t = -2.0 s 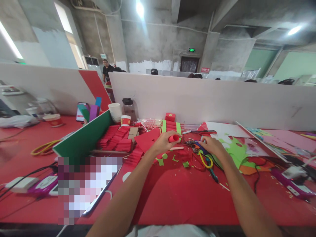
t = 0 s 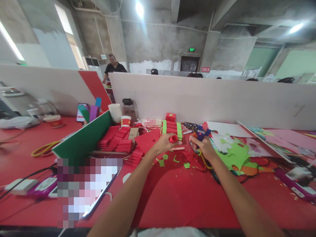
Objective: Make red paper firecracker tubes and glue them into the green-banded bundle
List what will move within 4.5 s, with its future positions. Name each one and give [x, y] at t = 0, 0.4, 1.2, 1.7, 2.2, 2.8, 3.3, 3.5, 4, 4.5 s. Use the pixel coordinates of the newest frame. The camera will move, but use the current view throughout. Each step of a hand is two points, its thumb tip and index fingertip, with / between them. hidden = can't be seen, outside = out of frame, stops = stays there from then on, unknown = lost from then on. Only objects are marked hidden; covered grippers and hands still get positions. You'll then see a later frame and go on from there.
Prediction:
blue hot glue gun: [198, 130] [189, 135] [192, 133] [198, 133] [195, 135] [197, 136] [198, 141] [202, 143] [205, 146] [210, 145]
left hand: [183, 143]/[176, 145] [184, 148]/[177, 148] [183, 149]/[181, 148] [180, 137]/[176, 141] [181, 140]/[176, 143] [176, 137]/[170, 141] [174, 141]/[170, 141] stops
right hand: [190, 137]/[193, 142] [180, 141]/[181, 141] [183, 139]/[184, 139] [196, 135]/[190, 140] [192, 137]/[191, 144] [197, 140]/[196, 136] [199, 147]/[198, 141] [205, 147]/[202, 141] [215, 148]/[206, 142] [197, 161]/[196, 151]

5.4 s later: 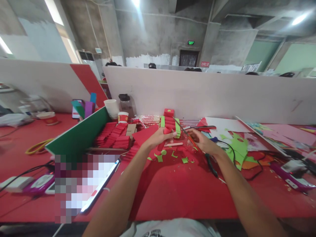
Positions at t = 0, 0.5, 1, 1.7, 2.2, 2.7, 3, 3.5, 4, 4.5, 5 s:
red paper tube: [167, 132] [169, 134] [170, 135] [170, 134] [170, 133] [169, 134] [170, 133] [174, 139] [176, 140] [174, 139] [173, 143]
scissors with red and yellow handles: [189, 136] [183, 140] [182, 141] [184, 137] [187, 137] [193, 149] [196, 162] stops
left hand: [178, 134]/[174, 141] [180, 138]/[176, 144] [179, 140]/[175, 146] [180, 140]/[175, 146] [180, 138]/[175, 141] [179, 137]/[176, 138] [179, 137]/[175, 138] [180, 144]/[179, 143] [179, 145]/[180, 143] [181, 147]/[180, 142] [181, 154]/[178, 149]
right hand: [187, 143]/[184, 134] [182, 146]/[178, 140] [182, 146]/[178, 142] [181, 143]/[179, 140] [185, 141]/[183, 137] [189, 148]/[195, 148] [190, 161]/[199, 162] [181, 142]/[183, 137] [177, 142]/[178, 141] [179, 142]/[178, 143] [181, 144]/[178, 147]

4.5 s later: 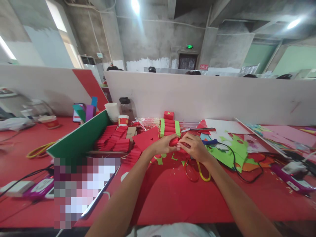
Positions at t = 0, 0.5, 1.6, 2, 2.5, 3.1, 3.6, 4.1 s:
blue hot glue gun: [209, 142] [209, 142] [203, 142] [203, 142] [204, 128] [208, 126] [193, 133] [192, 134]
left hand: [180, 150]/[180, 144] [181, 156]/[178, 151] [180, 142]/[174, 142] [180, 142]/[174, 144] [179, 143]/[171, 145] [179, 143]/[171, 144] [179, 140]/[173, 142] [179, 140]/[172, 141]
right hand: [179, 144]/[178, 145] [181, 147]/[178, 149] [207, 141]/[207, 138] [210, 145]/[203, 141] [206, 133]/[204, 128] [205, 127]/[202, 131] [190, 136]/[190, 141] [190, 136]/[195, 143]

